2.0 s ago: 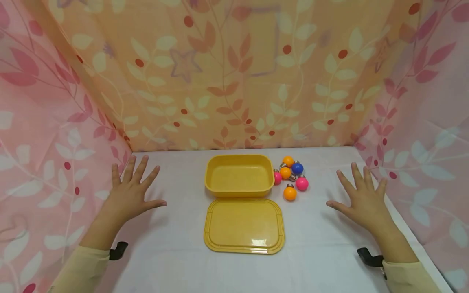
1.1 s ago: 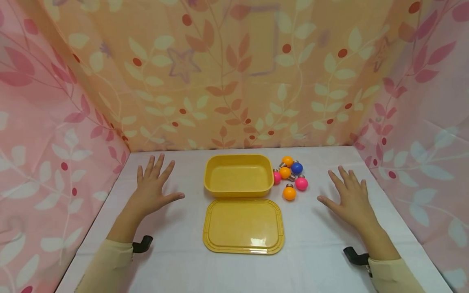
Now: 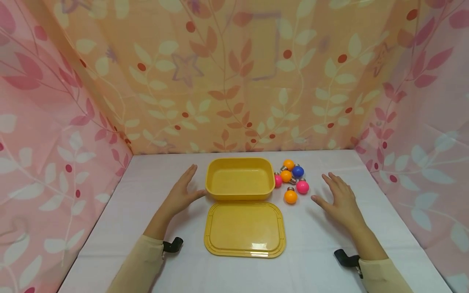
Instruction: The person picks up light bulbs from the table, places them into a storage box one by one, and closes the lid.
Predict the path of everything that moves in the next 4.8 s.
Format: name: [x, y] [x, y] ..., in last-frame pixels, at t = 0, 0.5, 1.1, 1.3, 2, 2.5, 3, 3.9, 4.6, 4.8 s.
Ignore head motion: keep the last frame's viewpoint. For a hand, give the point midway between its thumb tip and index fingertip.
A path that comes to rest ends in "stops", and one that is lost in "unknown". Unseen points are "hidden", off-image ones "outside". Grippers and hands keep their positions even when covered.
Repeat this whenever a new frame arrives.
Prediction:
pink light bulb: [303, 187] [303, 187] [303, 187] [303, 187] [303, 187] [301, 186] [303, 187] [305, 183] [301, 177] [296, 175]
right hand: [318, 187] [312, 184] [308, 180] [311, 180] [303, 185] [302, 187] [303, 187] [307, 184] [302, 178] [298, 176]

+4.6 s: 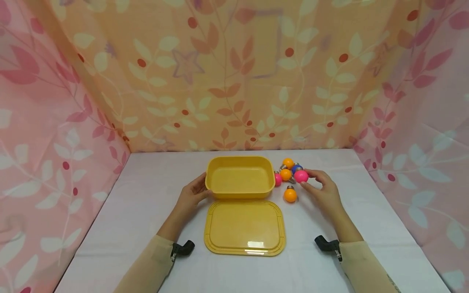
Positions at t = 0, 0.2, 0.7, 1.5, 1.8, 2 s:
pink light bulb: [301, 176] [297, 174] [285, 165] [257, 155] [248, 156] [244, 156]
right hand: [302, 177] [298, 174] [286, 165] [255, 156] [248, 156] [243, 156]

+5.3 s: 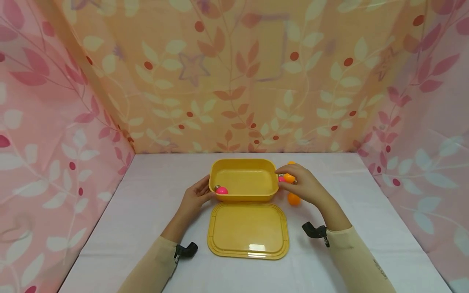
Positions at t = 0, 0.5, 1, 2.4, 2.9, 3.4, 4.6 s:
orange light bulb: [294, 199] [294, 199] [294, 199] [293, 196] [294, 189] [291, 179] [251, 159]
right hand: [277, 180] [289, 183] [293, 190] [291, 194] [293, 188] [288, 177] [249, 158]

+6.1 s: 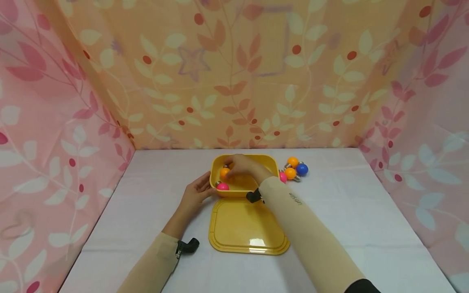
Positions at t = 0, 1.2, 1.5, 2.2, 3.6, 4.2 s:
right hand: [223, 172] [236, 165] [247, 167] [270, 172] [279, 178] [279, 179]

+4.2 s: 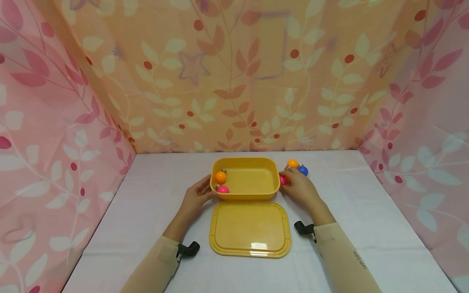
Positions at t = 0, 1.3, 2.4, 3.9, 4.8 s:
pink light bulb: [283, 180] [286, 175] [271, 169] [239, 168] [234, 173]
right hand: [279, 181] [285, 176] [270, 171] [238, 168] [233, 173]

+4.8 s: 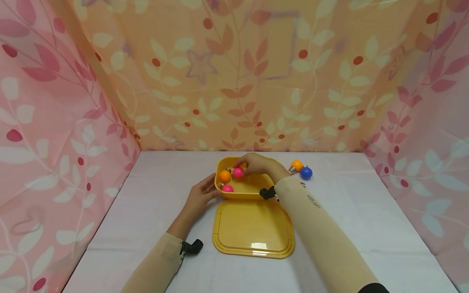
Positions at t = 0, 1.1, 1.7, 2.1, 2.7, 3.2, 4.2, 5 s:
right hand: [238, 172] [250, 167] [265, 172] [276, 176] [291, 173] [300, 175] [300, 186] [299, 188]

